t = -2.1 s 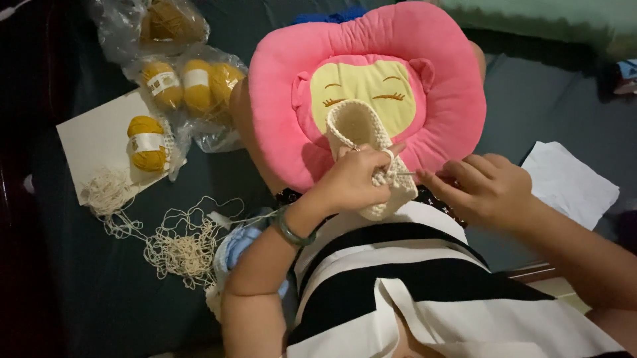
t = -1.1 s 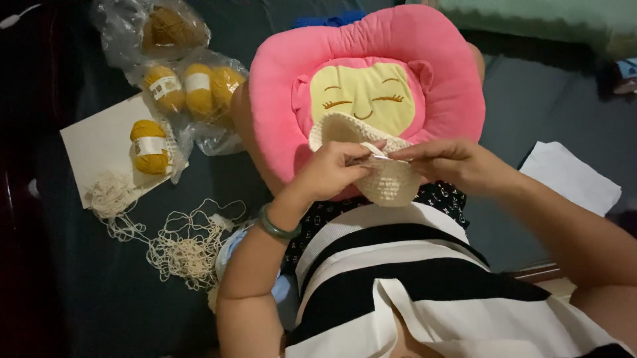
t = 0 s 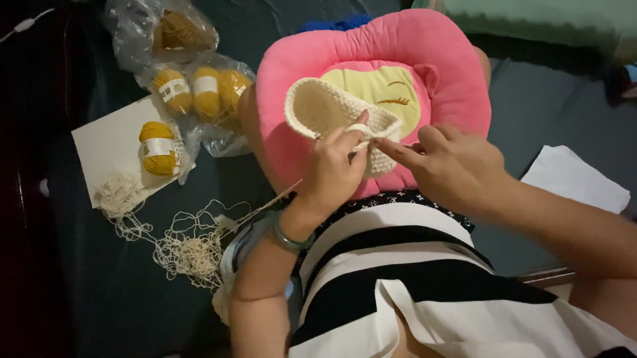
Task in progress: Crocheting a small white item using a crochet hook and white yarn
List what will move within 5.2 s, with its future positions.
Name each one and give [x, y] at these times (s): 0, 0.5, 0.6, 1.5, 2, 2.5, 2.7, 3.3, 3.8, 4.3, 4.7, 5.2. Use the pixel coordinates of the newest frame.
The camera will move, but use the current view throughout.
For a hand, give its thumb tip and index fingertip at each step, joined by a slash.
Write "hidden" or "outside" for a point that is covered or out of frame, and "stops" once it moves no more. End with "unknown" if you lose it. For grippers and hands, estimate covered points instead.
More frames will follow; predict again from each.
cream crocheted piece: [340, 121] [356, 123] [358, 133] [366, 156] [365, 158] [369, 161] [371, 163] [375, 165] [377, 168] [376, 165] [376, 168] [384, 166]
pink-handled crochet hook: [398, 147] [396, 146] [391, 147] [395, 149] [401, 159] [406, 161] [411, 163] [416, 167] [422, 174] [413, 169] [423, 175] [409, 162]
left hand: [368, 146]/[368, 134] [373, 150]/[363, 114] [371, 159]/[368, 129] [377, 167]/[373, 142] [385, 172]/[382, 161] [383, 182]/[378, 165] [380, 184]/[370, 175] [378, 186]/[389, 170] [372, 191]/[367, 181] [380, 183]/[389, 141] [378, 190]/[376, 181] [388, 182]/[384, 172]
right hand: [423, 156]/[380, 143] [391, 147]/[386, 136] [408, 148]/[395, 147] [409, 154]/[378, 141] [403, 163]/[394, 148] [432, 163]/[416, 164] [436, 161]/[419, 165] [448, 165]/[422, 168] [444, 177]/[425, 174] [442, 177]/[420, 170] [449, 179]/[428, 174] [425, 169]/[400, 156]

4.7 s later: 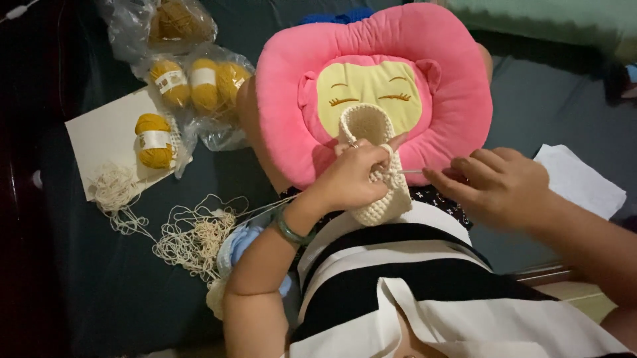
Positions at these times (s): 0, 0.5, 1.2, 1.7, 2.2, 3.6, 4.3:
cream crocheted piece: [376, 164] [384, 163] [348, 126] [351, 143] [351, 116] [366, 145] [377, 169]
pink-handled crochet hook: [424, 172] [410, 159] [380, 145] [375, 147] [390, 134] [397, 165] [418, 169]
small white yarn ball: [216, 300] [216, 300] [216, 300] [216, 300] [226, 292] [223, 292] [220, 288]
left hand: [378, 186]/[376, 177] [388, 178]/[384, 168] [368, 159]/[367, 145] [370, 159]/[369, 138] [365, 140]/[357, 113] [387, 170]/[383, 157] [378, 186]/[368, 179]
right hand: [449, 176]/[429, 171] [426, 166]/[400, 152] [404, 149]/[379, 141] [426, 151]/[385, 148] [390, 138]/[373, 122] [398, 170]/[392, 154] [439, 168]/[421, 168]

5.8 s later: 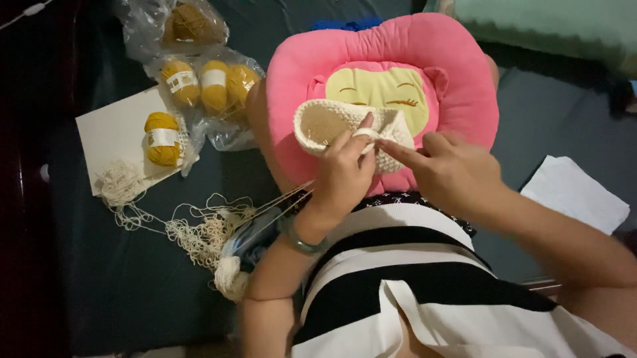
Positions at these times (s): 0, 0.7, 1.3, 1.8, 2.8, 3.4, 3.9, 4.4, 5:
cream crocheted piece: [350, 131] [371, 153] [373, 145] [378, 162] [375, 174] [375, 175] [380, 167] [370, 167] [359, 172]
pink-handled crochet hook: [402, 148] [408, 157] [407, 156] [398, 164] [425, 173] [423, 174] [417, 165] [399, 144] [383, 144]
small white yarn ball: [230, 277] [232, 271] [238, 262] [239, 245] [244, 235] [244, 234] [248, 230] [252, 230] [260, 186]
left hand: [371, 148]/[372, 139] [380, 159]/[385, 141] [383, 161]/[382, 141] [390, 177]/[389, 152] [388, 186]/[372, 183] [394, 188]/[372, 183] [396, 182]/[377, 169] [362, 167]/[368, 170] [360, 169]/[351, 180]
right hand: [424, 159]/[385, 145] [437, 164]/[397, 153] [408, 166]/[388, 145] [420, 171]/[409, 167] [438, 174]/[430, 173] [443, 169]/[428, 172] [432, 168]/[429, 164] [443, 143]/[422, 138] [390, 192]/[381, 185]

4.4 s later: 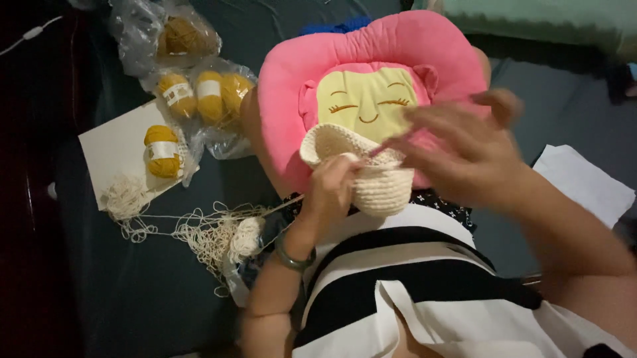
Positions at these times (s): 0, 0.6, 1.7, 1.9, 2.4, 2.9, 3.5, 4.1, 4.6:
cream crocheted piece: [362, 169] [352, 174] [352, 177] [350, 177] [339, 184] [341, 185] [347, 184] [345, 176] [343, 151]
pink-handled crochet hook: [388, 145] [375, 145] [379, 157] [332, 148] [302, 163] [312, 162] [332, 165] [333, 158] [381, 113]
small white yarn ball: [246, 239] [251, 195] stops
left hand: [354, 169]/[361, 172] [353, 171]/[345, 183] [356, 178]/[350, 180] [329, 173]/[331, 175] [303, 180]/[317, 190] [308, 178]/[312, 186] [320, 183]/[325, 187] [319, 181]/[324, 181] [354, 146]/[341, 158]
right hand: [428, 143]/[407, 140] [384, 192]/[376, 186] [384, 204]/[374, 191] [393, 190]/[372, 172] [377, 193]/[364, 187] [374, 196]/[369, 191] [389, 192]/[378, 187] [388, 202]/[382, 185] [408, 131]/[412, 107]

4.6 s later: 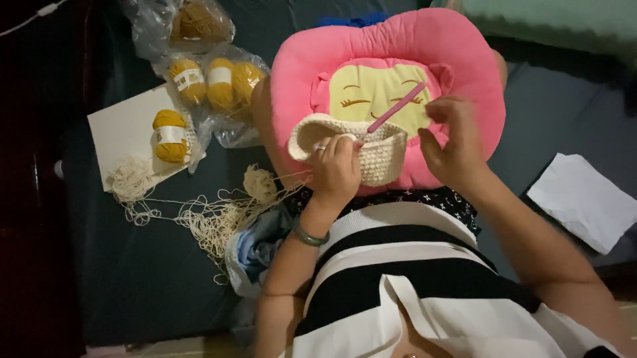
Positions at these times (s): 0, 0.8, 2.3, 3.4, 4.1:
cream crocheted piece: [352, 147] [356, 141] [325, 165] [343, 161] [353, 162]
pink-handled crochet hook: [393, 110] [378, 133] [299, 135] [365, 126] [395, 150]
left hand: [364, 142]/[349, 154] [360, 159]/[365, 142] [286, 153]/[294, 154] [325, 153]/[330, 157] [355, 166]/[348, 174]
right hand: [419, 130]/[426, 106] [391, 134]/[385, 128] [411, 159]/[409, 145] stops

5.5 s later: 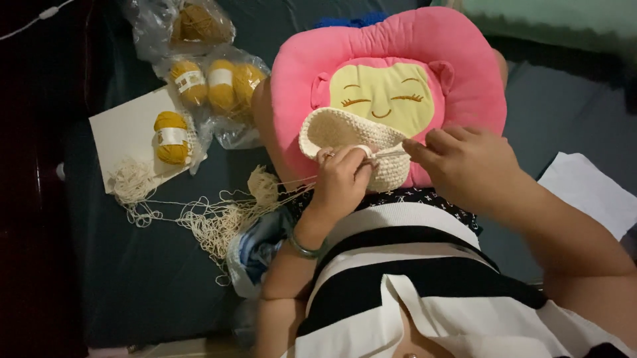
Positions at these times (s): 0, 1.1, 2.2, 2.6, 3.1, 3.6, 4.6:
cream crocheted piece: [356, 146] [359, 147] [361, 148] [360, 149] [374, 165] [387, 166] [379, 174]
pink-handled crochet hook: [402, 150] [407, 164] [413, 167] [423, 145] [441, 154] [458, 129] [436, 147]
left hand: [376, 164]/[369, 165] [378, 164]/[370, 164] [378, 169]/[371, 166] [376, 167]/[369, 161] [228, 158]/[234, 159] [12, 224]/[21, 224] [368, 169]/[376, 134]
right hand: [433, 152]/[409, 148] [419, 166]/[416, 162] [425, 170]/[421, 164] [415, 164]/[415, 130] [414, 179]/[413, 177] [437, 158]/[429, 164] [411, 177]/[403, 172]

